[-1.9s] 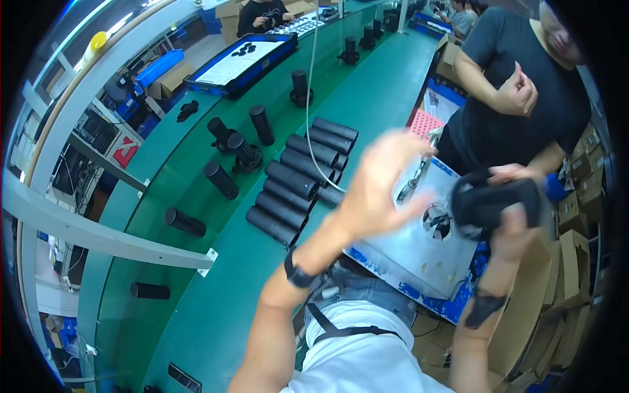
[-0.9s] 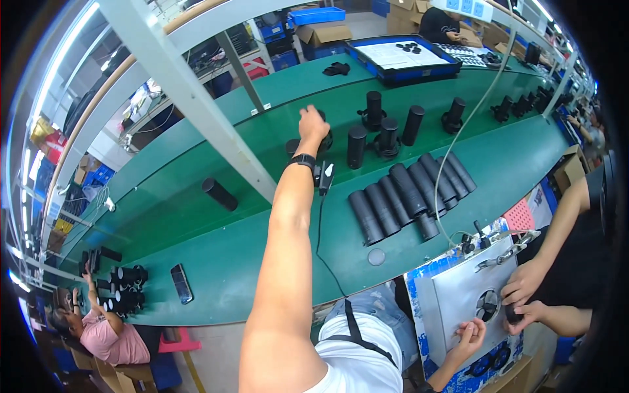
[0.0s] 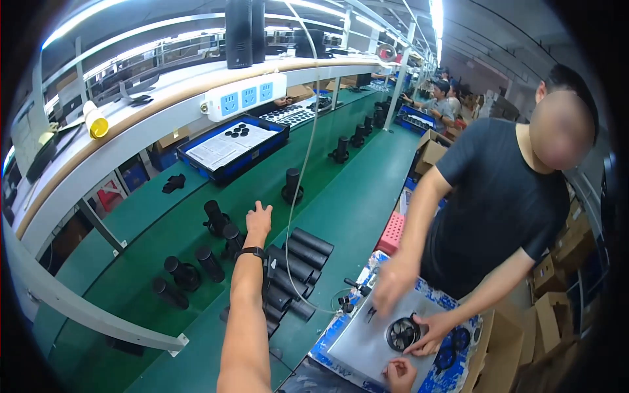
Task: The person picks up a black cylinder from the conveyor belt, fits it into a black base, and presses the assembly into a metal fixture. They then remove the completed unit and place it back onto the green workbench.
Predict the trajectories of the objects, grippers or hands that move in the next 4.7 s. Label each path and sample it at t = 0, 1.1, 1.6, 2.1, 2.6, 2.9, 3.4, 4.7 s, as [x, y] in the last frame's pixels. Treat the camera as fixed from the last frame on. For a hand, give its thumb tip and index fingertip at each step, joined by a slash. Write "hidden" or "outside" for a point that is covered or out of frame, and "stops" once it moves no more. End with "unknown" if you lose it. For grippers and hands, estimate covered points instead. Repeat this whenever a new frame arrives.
black perforated cylinder: hidden [419, 363] [426, 376] [423, 366] [420, 367] [419, 363] [436, 349] [417, 325]
left hand: [264, 223]/[267, 205] [386, 372]/[393, 360] [392, 391]/[401, 363] [381, 361]/[383, 357] [383, 362]/[383, 359] [383, 363]/[383, 360] [384, 362]/[384, 359] [367, 278]/[367, 273]
right hand: [390, 366]/[392, 363] [428, 364]/[425, 339] [455, 385]/[456, 360] [447, 374]/[448, 349] [424, 375]/[432, 354] [430, 370]/[437, 349] [466, 357]/[469, 334] [418, 317]/[427, 307]

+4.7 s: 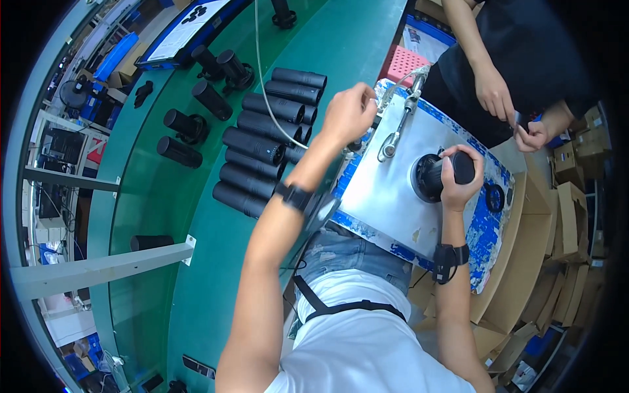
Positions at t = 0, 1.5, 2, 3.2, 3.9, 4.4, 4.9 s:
black perforated cylinder: [447, 173] [166, 197] [174, 173] stops
black perforated cylinder: [211, 100] [211, 100] [212, 80] [356, 256] [473, 242] [471, 249] [450, 169]
left hand: [371, 107]/[369, 102] [166, 183]/[146, 187] [227, 86]/[213, 66] [363, 246]/[366, 197] [429, 271]/[432, 218] [427, 259]/[432, 221] [393, 208]/[394, 204]
right hand: [446, 161]/[457, 148] [431, 214]/[434, 203] [428, 218]/[430, 215] [358, 275]/[352, 236] [513, 270]/[518, 224] [509, 284]/[522, 236] [447, 157]/[459, 147]

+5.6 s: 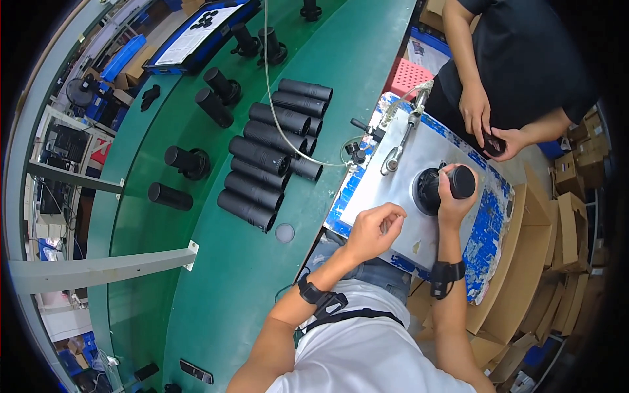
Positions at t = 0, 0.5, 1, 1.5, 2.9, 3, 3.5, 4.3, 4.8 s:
black perforated cylinder: [449, 186] [447, 184] [526, 190] [203, 210] [170, 202] stops
black perforated cylinder: [213, 108] [213, 108] [213, 108] [213, 108] hidden hidden [239, 93] [382, 253] [437, 232]
left hand: [398, 217]/[400, 212] [363, 121]/[354, 123] [362, 111]/[352, 99] [224, 206]/[191, 198] [238, 83]/[228, 62] [247, 77]/[236, 52] [248, 90]/[242, 72] [384, 217]/[381, 162] [377, 226]/[406, 251]
right hand: [442, 175]/[455, 166] [441, 184]/[449, 168] [551, 229]/[545, 174] [390, 247]/[390, 219] [412, 232]/[416, 228] [414, 239]/[419, 234] [415, 230]/[418, 225] [411, 252]/[364, 233] [482, 235]/[459, 199]

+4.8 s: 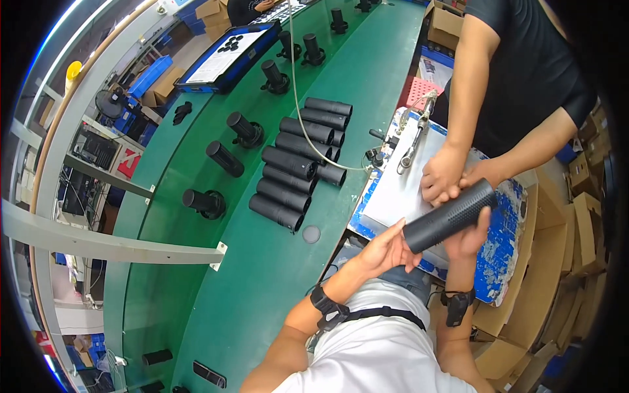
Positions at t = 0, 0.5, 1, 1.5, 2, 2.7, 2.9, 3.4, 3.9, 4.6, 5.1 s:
black perforated cylinder: [449, 216] [482, 194] [453, 173] [458, 175] [456, 174] [461, 182] [457, 182] [461, 181] [462, 182] [457, 179] [495, 177]
left hand: [396, 216]/[423, 239] [405, 228]/[416, 235] [265, 172]/[262, 152] [430, 202]/[434, 189] [414, 214]/[417, 208] [415, 214]/[419, 210] [414, 214]/[418, 210] [415, 214]/[419, 210] [416, 213]/[420, 209] [379, 139]/[373, 135] [371, 123]/[368, 112]
right hand: [489, 210]/[464, 182] [507, 191]/[508, 171] [448, 161]/[465, 150] [449, 166]/[459, 157] [451, 178]/[451, 154] [454, 181]/[459, 161] [456, 189]/[452, 167] [453, 166]/[463, 160] [453, 175]/[463, 161] [452, 178]/[456, 160] [518, 179]/[513, 150]

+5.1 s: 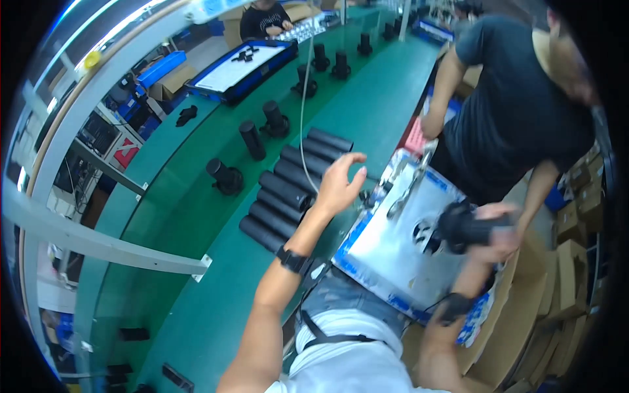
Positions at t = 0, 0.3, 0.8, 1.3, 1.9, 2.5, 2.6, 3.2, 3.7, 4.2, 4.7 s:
black perforated cylinder: [478, 229] [514, 245] [498, 270] [475, 263] [423, 261] [392, 264] [387, 258] [237, 223] [195, 218] [226, 187] [226, 187]
black perforated cylinder: [253, 140] [253, 140] [253, 140] [253, 140] [253, 140] [253, 140] [253, 140] [253, 140] [253, 140] [253, 140] [265, 115]
left hand: [365, 166]/[363, 154] [413, 244]/[422, 225] [415, 237]/[420, 219] [416, 241]/[424, 222] [398, 292]/[404, 223] [355, 252]/[385, 252] [345, 248]/[355, 238] [250, 223]/[231, 209] [204, 204]/[182, 204] [241, 184]/[234, 172] [269, 117]/[266, 95]
right hand: [499, 236]/[499, 206] [531, 250]/[533, 208] [517, 273]/[522, 243] [490, 266]/[495, 231] [450, 270]/[439, 215] [414, 276]/[410, 215] [392, 267]/[405, 212] [378, 276]/[379, 258] [401, 271]/[401, 267] [403, 263]/[403, 261] [402, 280]/[404, 278]

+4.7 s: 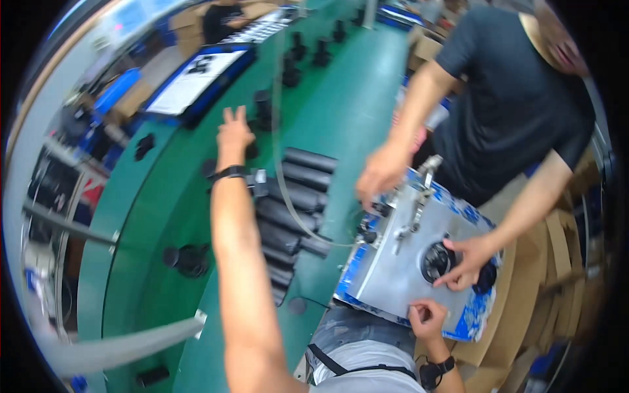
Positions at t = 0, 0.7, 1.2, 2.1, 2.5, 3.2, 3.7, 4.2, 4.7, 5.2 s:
black perforated cylinder: [246, 143] [431, 340] [455, 338] [482, 305] [468, 256] [460, 260] [458, 259] [456, 258] [454, 259] [459, 262]
left hand: [245, 135]/[240, 109] [297, 256]/[206, 199] [411, 308]/[408, 271] [314, 314]/[337, 277] [402, 288]/[405, 280] [404, 289]/[406, 284] [403, 289]/[406, 286] [403, 290]/[407, 287] [376, 192]/[376, 186] [372, 204]/[370, 197]
right hand: [415, 306]/[417, 304] [412, 306]/[414, 298] [458, 305]/[419, 293] [484, 302]/[490, 273] [456, 243]/[465, 226] [462, 244]/[471, 233] [454, 245]/[463, 234] [450, 251]/[462, 237] [449, 251]/[458, 237] [456, 248]/[468, 236]

